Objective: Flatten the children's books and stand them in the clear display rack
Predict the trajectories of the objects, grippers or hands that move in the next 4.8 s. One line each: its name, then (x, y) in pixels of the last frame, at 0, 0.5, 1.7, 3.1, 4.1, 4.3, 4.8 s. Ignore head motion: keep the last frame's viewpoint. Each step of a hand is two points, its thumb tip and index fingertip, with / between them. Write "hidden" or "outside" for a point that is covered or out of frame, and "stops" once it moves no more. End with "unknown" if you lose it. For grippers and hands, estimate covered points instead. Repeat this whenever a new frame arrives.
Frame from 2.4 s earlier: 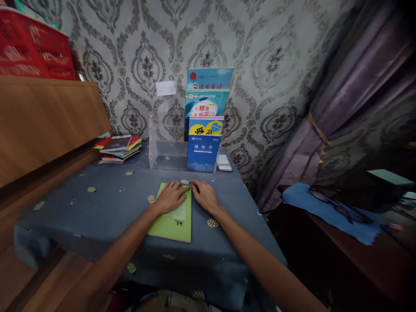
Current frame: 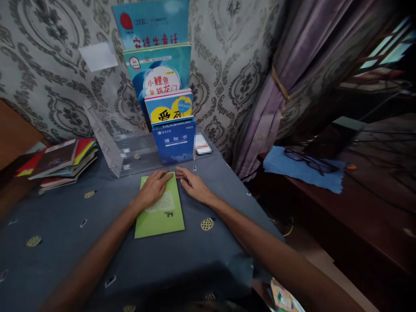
green children's book with a girl on the cover: (159, 202) (159, 201) (160, 195) (159, 192) stops
left hand: (166, 182)/(174, 175) (166, 196)/(179, 191) (176, 220)/(187, 212) (135, 183)/(144, 176) (136, 184)/(143, 176) (136, 184)/(143, 177) (139, 183)/(144, 178)
right hand: (182, 180)/(173, 168) (181, 181)/(172, 170) (177, 187)/(169, 182) (141, 209)/(134, 203) (176, 247)/(164, 220) (182, 242)/(170, 217) (170, 207)/(166, 192)

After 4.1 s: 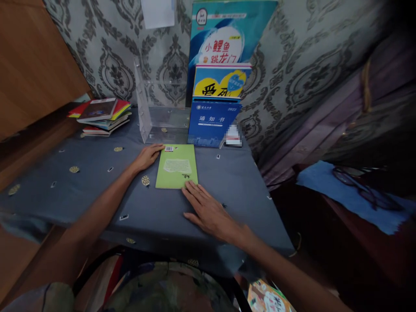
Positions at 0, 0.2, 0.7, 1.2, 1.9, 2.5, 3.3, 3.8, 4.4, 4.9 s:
green children's book with a girl on the cover: (177, 166) (177, 165) (176, 166) (163, 173) (159, 170) (159, 173) (162, 195) (159, 192) (162, 182) (160, 168)
left hand: (159, 152)/(167, 147) (159, 152)/(166, 148) (162, 152)/(167, 149) (165, 154)/(166, 151) (176, 187)/(173, 170) (156, 191)/(170, 177) (160, 172)/(168, 167) (170, 209)/(173, 189) (162, 185)/(159, 186) unknown
right hand: (183, 214)/(178, 189) (190, 212)/(185, 188) (186, 180)/(185, 166) (167, 203)/(167, 182) (187, 168)/(182, 163) (185, 178)/(181, 174) (187, 169)/(186, 176) (188, 168)/(183, 173) (181, 181)/(179, 180) (185, 172)/(195, 181)

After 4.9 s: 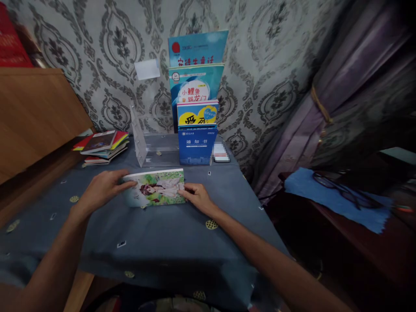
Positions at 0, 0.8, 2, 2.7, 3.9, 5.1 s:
green children's book with a girl on the cover: (155, 189) (163, 203) (168, 205) (167, 205) (167, 204) (160, 200)
right hand: (177, 190)/(188, 198) (183, 183)/(180, 185) (183, 189)/(176, 182) (186, 184)/(180, 177) (188, 184)/(179, 175) (194, 179)/(187, 173)

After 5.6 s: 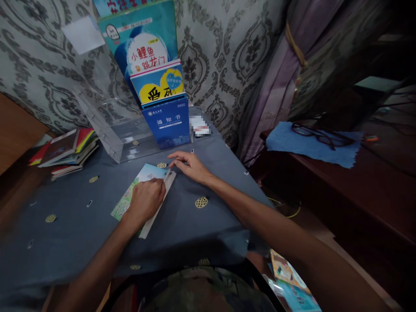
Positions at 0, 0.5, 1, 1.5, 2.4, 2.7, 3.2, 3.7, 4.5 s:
green children's book with a girl on the cover: (143, 196) (143, 196) (143, 195) (143, 195) (151, 178) stops
left hand: (162, 183)/(160, 189) (163, 184)/(161, 190) (165, 185)/(163, 189) (166, 189)/(164, 187) (145, 204)/(149, 193) (157, 198)/(157, 189) (164, 196)/(165, 189) (161, 193)/(164, 188) (160, 194)/(165, 190)
right hand: (175, 162)/(166, 158) (175, 162)/(166, 159) (175, 165)/(166, 164) (175, 171)/(168, 171) (166, 162)/(163, 160) (165, 158)/(161, 158) (167, 159)/(162, 159) (172, 177)/(162, 178) (170, 179)/(161, 181)

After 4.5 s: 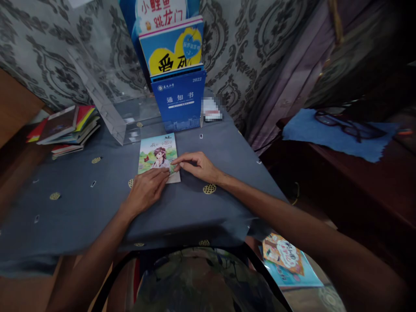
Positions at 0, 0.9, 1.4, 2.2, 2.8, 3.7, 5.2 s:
green children's book with a girl on the cover: (159, 159) (157, 161) (157, 161) (157, 162) (160, 162) (161, 162) (167, 133)
left hand: (167, 179)/(172, 174) (170, 184)/(172, 177) (164, 196)/(170, 185) (147, 198)/(153, 188) (175, 154)/(177, 149) (146, 157)/(146, 148) (155, 141)/(154, 130)
right hand: (179, 163)/(169, 165) (183, 187)/(176, 188) (184, 186)/(174, 186) (184, 186)/(173, 185) (184, 187)/(174, 187) (172, 163)/(166, 155) (191, 134)/(186, 135)

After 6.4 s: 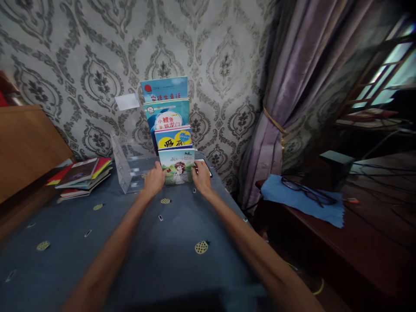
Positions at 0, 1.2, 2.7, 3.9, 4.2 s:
dark brown book: (79, 172) (79, 172) (78, 172) (82, 203) (92, 217)
left hand: (165, 171)/(161, 168) (164, 170)/(161, 170) (79, 184)/(81, 174) (83, 229)/(91, 215) (94, 225)/(94, 221)
right hand: (193, 169)/(190, 164) (194, 171)/(190, 163) (195, 189)/(197, 183) (193, 191)/(191, 188) (192, 191)/(190, 189)

